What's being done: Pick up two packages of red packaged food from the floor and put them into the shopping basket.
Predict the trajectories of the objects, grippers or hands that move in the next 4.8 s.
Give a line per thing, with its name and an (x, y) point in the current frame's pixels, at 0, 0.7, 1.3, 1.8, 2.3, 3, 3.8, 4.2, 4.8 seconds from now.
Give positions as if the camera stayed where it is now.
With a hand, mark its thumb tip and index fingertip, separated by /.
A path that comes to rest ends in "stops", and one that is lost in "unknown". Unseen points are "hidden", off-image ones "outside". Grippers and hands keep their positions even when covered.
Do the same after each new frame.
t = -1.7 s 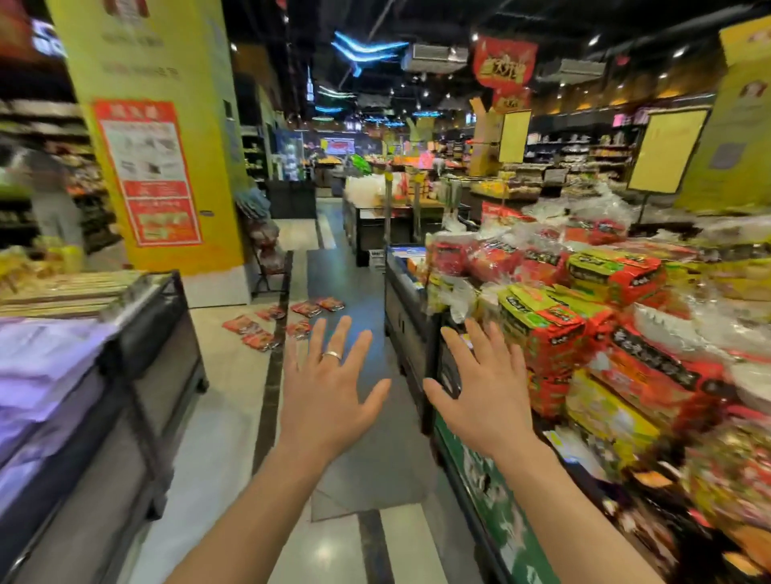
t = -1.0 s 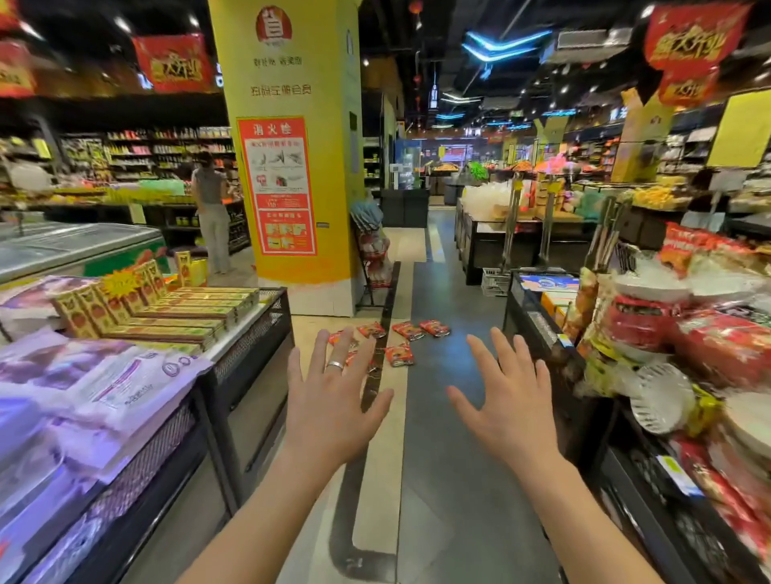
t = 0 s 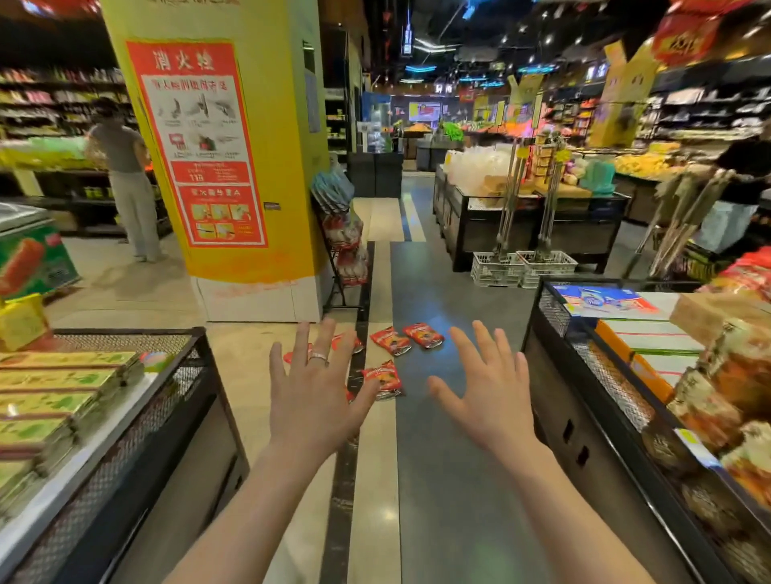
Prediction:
red noodle packet: (330, 394) (330, 394) (330, 394) (330, 394) (330, 394) (344, 389) (342, 326) (347, 228) (379, 168)
red noodle packet: (382, 380) (382, 380) (382, 380) (382, 380) (382, 380) (379, 379) (376, 321) (382, 227) (431, 177)
left hand: (377, 375)/(352, 329) (389, 261)/(372, 249) (362, 269)/(349, 273) (358, 309)/(345, 313) (350, 378)/(340, 379) (347, 378)/(330, 391) (346, 318)/(340, 324) (349, 223)/(344, 230) (378, 168)/(383, 172)
right hand: (435, 374)/(451, 327) (405, 262)/(408, 251) (378, 275)/(382, 268) (374, 314)/(377, 309) (372, 375)/(376, 370) (373, 371)/(388, 369) (374, 316)/(376, 314) (384, 227)/(386, 224) (431, 175)/(436, 173)

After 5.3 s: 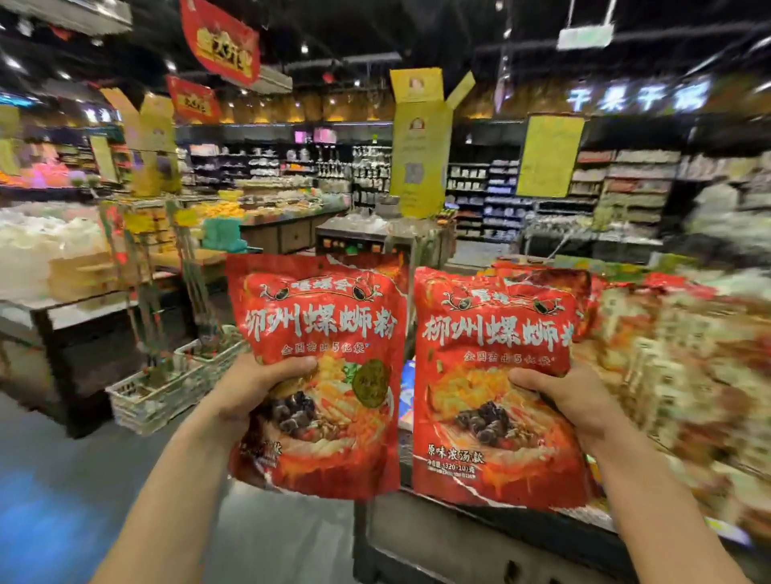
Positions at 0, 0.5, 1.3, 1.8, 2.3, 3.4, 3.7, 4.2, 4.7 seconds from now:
red noodle packet: (317, 374) outside outside hidden hidden hidden hidden outside outside
red noodle packet: (501, 385) outside hidden hidden hidden hidden hidden hidden outside
left hand: (319, 376)/(312, 347) outside outside unknown
right hand: (505, 377)/(514, 359) outside unknown

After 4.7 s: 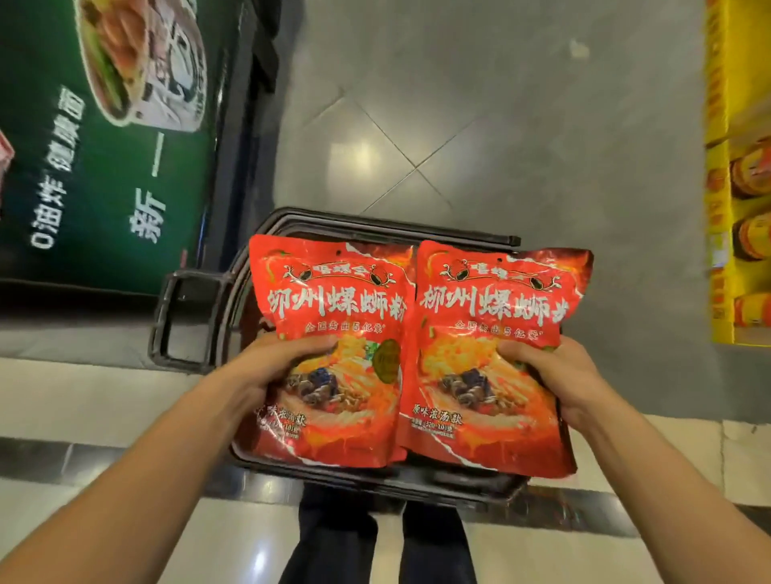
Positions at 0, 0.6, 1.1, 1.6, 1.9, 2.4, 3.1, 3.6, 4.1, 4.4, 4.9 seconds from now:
red noodle packet: (494, 356) (463, 336) (457, 364) (455, 359) (456, 368) (456, 368) hidden hidden hidden hidden hidden
left hand: (341, 358)/(332, 339) (370, 349)/(348, 304) (367, 348)/(356, 302) (371, 346)/(358, 304) (364, 321)/(346, 261) unknown
right hand: (494, 347)/(503, 339) (443, 324)/(485, 272) (402, 352)/(432, 310) (401, 349)/(432, 305) (414, 311)/(450, 253) unknown

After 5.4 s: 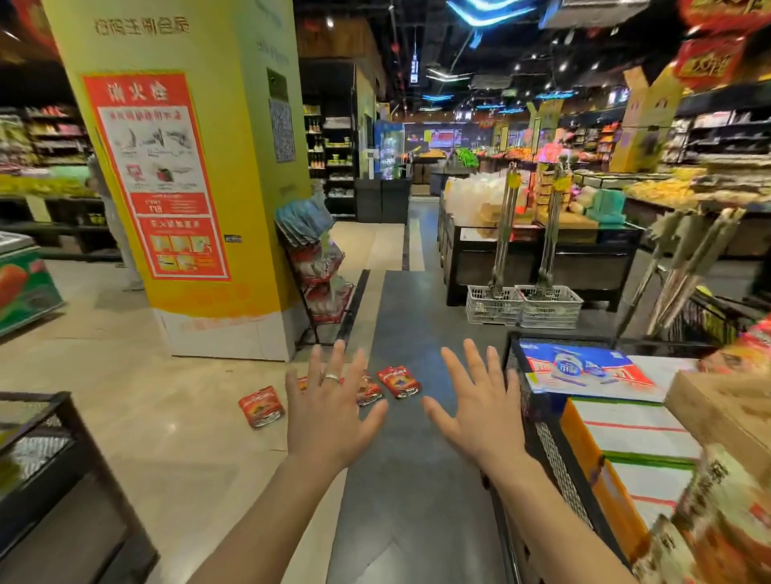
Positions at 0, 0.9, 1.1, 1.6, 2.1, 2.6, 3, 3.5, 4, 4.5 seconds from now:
red noodle packet: (366, 390) (366, 390) (366, 390) (366, 390) (366, 390) (366, 390) (367, 380) (366, 385) (369, 364) (374, 271)
red noodle packet: (399, 382) (399, 382) (399, 382) (399, 382) (399, 382) (399, 382) (398, 380) (400, 383) (402, 360) (408, 272)
left hand: (384, 398)/(361, 355) (390, 274)/(378, 265) (385, 265)/(374, 253) (372, 267)/(359, 266) (368, 314)/(357, 313) (367, 378)/(357, 377) (375, 376)/(366, 375) (373, 374)/(362, 388) (375, 358)/(370, 364) (380, 266)/(372, 271)
right hand: (427, 397)/(443, 349) (409, 268)/(415, 259) (401, 260)/(407, 253) (386, 267)/(391, 264) (386, 316)/(389, 315) (394, 374)/(398, 368) (393, 378)/(400, 372) (396, 377)/(402, 377) (398, 357)/(401, 355) (406, 270)/(408, 268)

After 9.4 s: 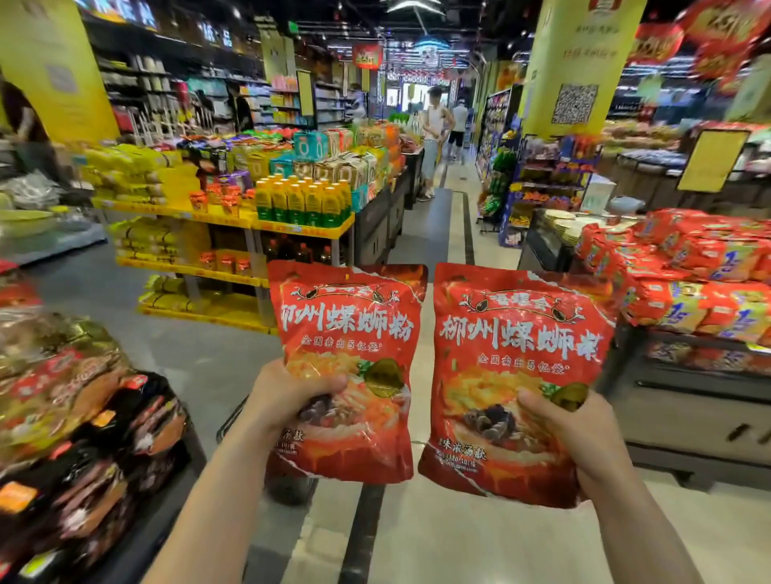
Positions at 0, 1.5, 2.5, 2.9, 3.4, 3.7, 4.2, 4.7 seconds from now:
red noodle packet: (345, 371) (267, 389) (274, 427) (275, 431) (277, 413) (277, 413) hidden hidden
red noodle packet: (516, 383) (292, 343) (297, 384) (298, 387) (300, 378) (300, 378) hidden hidden
left hand: (351, 379)/(330, 366) (271, 382)/(264, 393) (289, 409)/(268, 412) (289, 413)/(266, 416) (262, 376)/(245, 382) (232, 305)/(203, 316) (228, 247)/(177, 242) (339, 330)/(321, 334)
right hand: (515, 392)/(531, 373) (295, 344)/(295, 344) (290, 399)/(283, 391) (290, 403)/(283, 393) (269, 360)/(262, 353) (239, 297)/(221, 292) (231, 226)/(180, 218) (309, 291)/(213, 280)

